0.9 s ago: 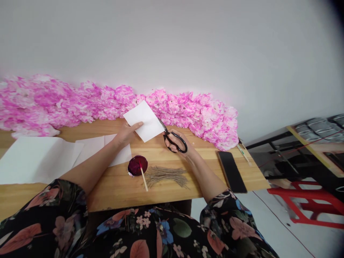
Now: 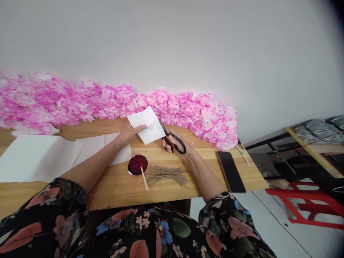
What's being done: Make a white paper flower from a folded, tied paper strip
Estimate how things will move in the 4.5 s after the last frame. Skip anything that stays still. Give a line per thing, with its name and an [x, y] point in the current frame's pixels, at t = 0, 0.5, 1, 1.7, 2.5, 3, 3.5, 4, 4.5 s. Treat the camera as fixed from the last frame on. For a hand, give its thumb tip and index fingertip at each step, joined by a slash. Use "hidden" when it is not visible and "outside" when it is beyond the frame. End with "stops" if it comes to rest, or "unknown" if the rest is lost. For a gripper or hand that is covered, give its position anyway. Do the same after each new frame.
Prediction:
left hand: [147, 125]/[145, 117] [147, 125]/[145, 117] [146, 124]/[145, 118] [148, 127]/[147, 122] [147, 125]/[146, 120] [149, 127]/[147, 123] stops

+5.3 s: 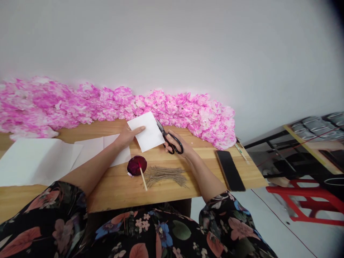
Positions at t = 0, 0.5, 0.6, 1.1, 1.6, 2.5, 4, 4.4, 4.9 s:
left hand: [146, 127]/[145, 122] [148, 130]/[146, 126] [148, 129]/[146, 125] [148, 129]/[145, 124] [147, 128]/[145, 124] [151, 133]/[148, 130] stops

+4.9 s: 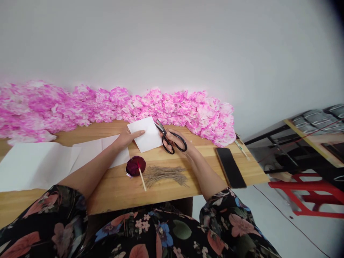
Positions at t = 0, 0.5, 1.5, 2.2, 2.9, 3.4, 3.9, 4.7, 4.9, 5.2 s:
folded white tissue paper: [146, 134] [145, 133] [148, 139] [148, 139] [147, 135] [149, 134] [153, 128] [152, 125] [150, 126] [147, 128]
black-handled scissors: [169, 138] [171, 138] [167, 139] [167, 139] [182, 131] [186, 135] [190, 140] stops
left hand: [146, 131]/[144, 128] [145, 130]/[144, 126] [150, 136]/[149, 133] [150, 136]/[149, 132] [148, 133]/[146, 129] [151, 135]/[149, 129] [153, 138]/[150, 133] [148, 122]/[148, 119] [144, 124]/[144, 121] [145, 128]/[143, 124]
right hand: [166, 132]/[162, 137] [166, 132]/[164, 138] [164, 133]/[163, 139] [162, 132]/[163, 138] [176, 133]/[177, 130] [169, 129]/[168, 125] [160, 127]/[166, 130] [160, 125]/[159, 111] [160, 134]/[158, 124] [158, 133]/[158, 126]

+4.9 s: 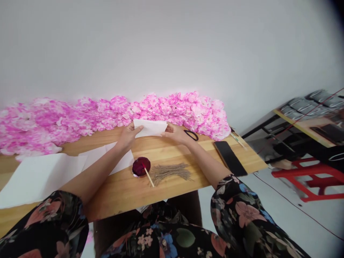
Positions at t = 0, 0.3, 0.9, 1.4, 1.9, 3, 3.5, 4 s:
folded white tissue paper: [150, 128] [148, 130] [149, 131] [149, 131] [150, 131] [154, 132] [158, 134] [155, 142]
left hand: [145, 127]/[145, 124] [146, 130]/[143, 128] [147, 131]/[143, 128] [146, 131]/[143, 129] [147, 132]/[144, 129] [146, 124]/[147, 116] [158, 123]/[158, 119] [151, 133]/[148, 133]
right hand: [161, 134]/[158, 126] [159, 134]/[158, 128] [163, 133]/[160, 131] [163, 134]/[159, 128] [163, 135]/[161, 134] [165, 126]/[165, 127] [168, 124]/[166, 122] [160, 131]/[162, 133]

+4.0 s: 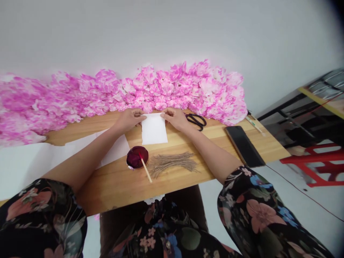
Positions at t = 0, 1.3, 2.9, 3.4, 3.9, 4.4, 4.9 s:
left hand: [149, 118]/[145, 118] [146, 116]/[148, 114] [143, 121]/[146, 122] [142, 121]/[144, 124] [143, 120]/[146, 118] [144, 122]/[148, 121] [147, 122]/[150, 116]
right hand: [160, 115]/[163, 117] [159, 114]/[160, 114] [163, 121]/[160, 123] unknown

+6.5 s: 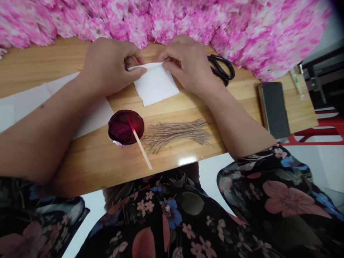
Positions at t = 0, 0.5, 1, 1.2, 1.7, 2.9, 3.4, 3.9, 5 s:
folded white tissue paper: [155, 83] [153, 83] [154, 81] [156, 82] [155, 82] [155, 82] [153, 72] [154, 77] [157, 81]
left hand: [142, 72]/[141, 65] [138, 69]/[137, 66] [138, 71]/[135, 67] [139, 72]/[138, 65] [138, 72]/[136, 68] [130, 70]/[130, 78] [133, 63]/[139, 56] [135, 64]/[140, 66] [138, 65]/[147, 60]
right hand: [167, 64]/[159, 68] [167, 66]/[158, 67] [167, 67]/[158, 65] [168, 66]/[159, 66] [168, 66]/[161, 67] [164, 71]/[162, 72] [172, 65]/[164, 59] [162, 66]/[165, 68] [157, 71]/[160, 73]

